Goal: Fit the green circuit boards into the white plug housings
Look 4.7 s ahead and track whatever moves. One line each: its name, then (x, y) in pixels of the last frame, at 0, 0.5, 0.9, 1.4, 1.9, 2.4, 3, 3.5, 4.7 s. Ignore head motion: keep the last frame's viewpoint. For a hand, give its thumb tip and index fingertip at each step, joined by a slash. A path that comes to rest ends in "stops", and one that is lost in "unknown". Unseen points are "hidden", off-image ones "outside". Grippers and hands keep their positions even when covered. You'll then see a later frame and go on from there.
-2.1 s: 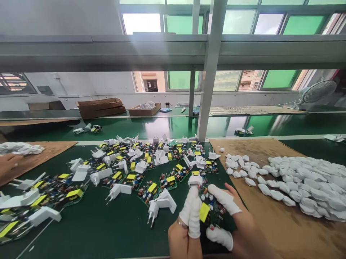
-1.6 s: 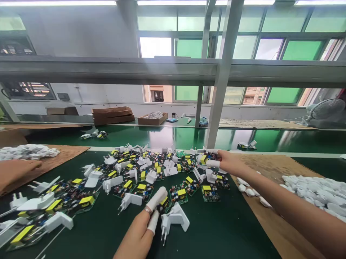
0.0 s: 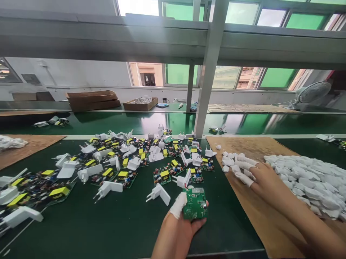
green circuit board with white plug: (195, 204) (187, 204) (190, 214) (186, 213) (185, 211) (188, 212) (186, 212) (181, 209) (199, 220)
left hand: (182, 190)/(188, 191) (197, 199)/(192, 189) (191, 205)/(182, 190) (183, 192)/(185, 191) (182, 203)/(182, 194) (184, 204)/(185, 198) (198, 210)/(187, 195) (177, 201)/(175, 190) (195, 219)/(188, 195)
right hand: (248, 177)/(241, 178) (203, 206)/(193, 195) (201, 219)/(194, 190) (191, 215)/(185, 190) (183, 213)/(182, 193) (189, 208)/(184, 192) (192, 200)/(184, 192) (185, 220)/(178, 195) (192, 240)/(185, 215)

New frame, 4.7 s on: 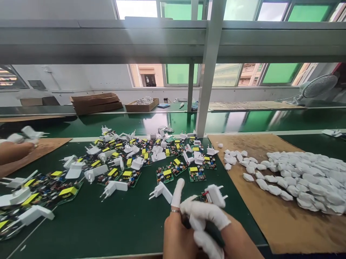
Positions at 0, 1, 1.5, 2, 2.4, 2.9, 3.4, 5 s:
green circuit board with white plug: (201, 216) (198, 200) (213, 213) hidden hidden hidden hidden (160, 131)
left hand: (198, 216)/(191, 193) (187, 195)/(187, 183) (196, 203)/(190, 189) outside unknown
right hand: (195, 235)/(188, 211) (203, 210)/(207, 181) (221, 223)/(215, 196) unknown

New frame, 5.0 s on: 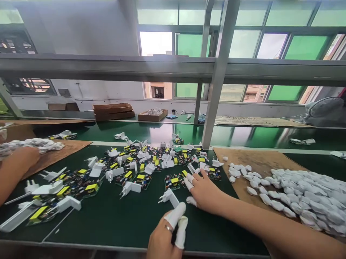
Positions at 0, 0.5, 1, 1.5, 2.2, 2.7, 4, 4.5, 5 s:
green circuit board with white plug: (172, 182) (174, 186) (168, 187) (187, 207) (189, 215) (189, 217) (188, 214) (189, 213) (171, 204)
small white putty lump: hidden hidden (246, 181) (227, 192) (190, 215) (189, 221) (191, 216) hidden hidden
left hand: (179, 227)/(183, 208) (167, 195)/(170, 188) (171, 186)/(167, 181) (172, 188)/(185, 188) (193, 204)/(185, 194) (185, 205)/(182, 198) (190, 201)/(186, 193) (160, 207)/(164, 200) (171, 203)/(170, 195)
right hand: (190, 199)/(189, 187) (235, 176)/(234, 178) (248, 191)/(243, 190) unknown

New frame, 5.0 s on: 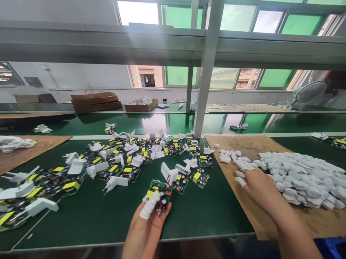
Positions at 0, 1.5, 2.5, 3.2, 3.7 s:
green circuit board with white plug: (158, 196) (196, 201) (194, 200) (192, 199) (191, 208)
small white putty lump: (240, 173) (194, 192) hidden hidden hidden
left hand: (159, 196)/(156, 188) (184, 207)/(180, 192) (183, 193)/(181, 184) (175, 206)/(184, 192) (175, 224)/(175, 198)
right hand: (247, 182)/(240, 177) (189, 211)/(199, 177) (206, 204)/(193, 183) (201, 203)/(187, 178) (200, 214)/(184, 189)

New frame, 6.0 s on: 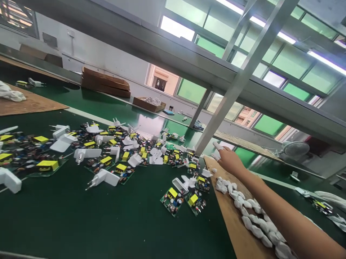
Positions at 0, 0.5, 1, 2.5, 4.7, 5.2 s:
green circuit board with white plug: (172, 200) (172, 200) (172, 200) (168, 221) (185, 222) (186, 219)
small white putty lump: hidden hidden (224, 186) (180, 230) (193, 232) (194, 227)

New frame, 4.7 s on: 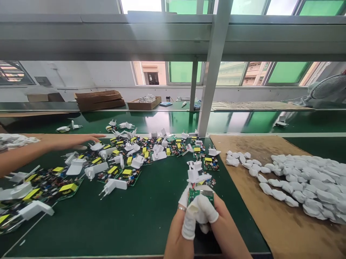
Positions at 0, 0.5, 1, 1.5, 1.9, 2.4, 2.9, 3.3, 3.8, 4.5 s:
green circuit board with white plug: (201, 201) (202, 198) (184, 201) (186, 199) (189, 201) (201, 210) (197, 207) (205, 204) (206, 213) (204, 205)
small white putty lump: hidden hidden hidden (228, 158) (254, 140) (203, 190) (199, 196) (196, 198) hidden hidden
left hand: (188, 171)/(196, 179) (187, 177)/(192, 179) (199, 196)/(188, 186) (203, 200)/(188, 187) (203, 203)/(187, 189) (209, 213)/(197, 189) (207, 207)/(191, 187) (190, 198)/(191, 188) (191, 197)/(190, 192) (191, 188)/(192, 186)
right hand: (198, 193)/(194, 204) (203, 195)/(196, 201) (236, 189)/(224, 181) (239, 163)/(229, 164) (257, 142)/(252, 135) (208, 198)/(199, 189) (214, 202)/(203, 181) (200, 216)/(207, 183) (211, 223)/(210, 192) (208, 214)/(207, 187)

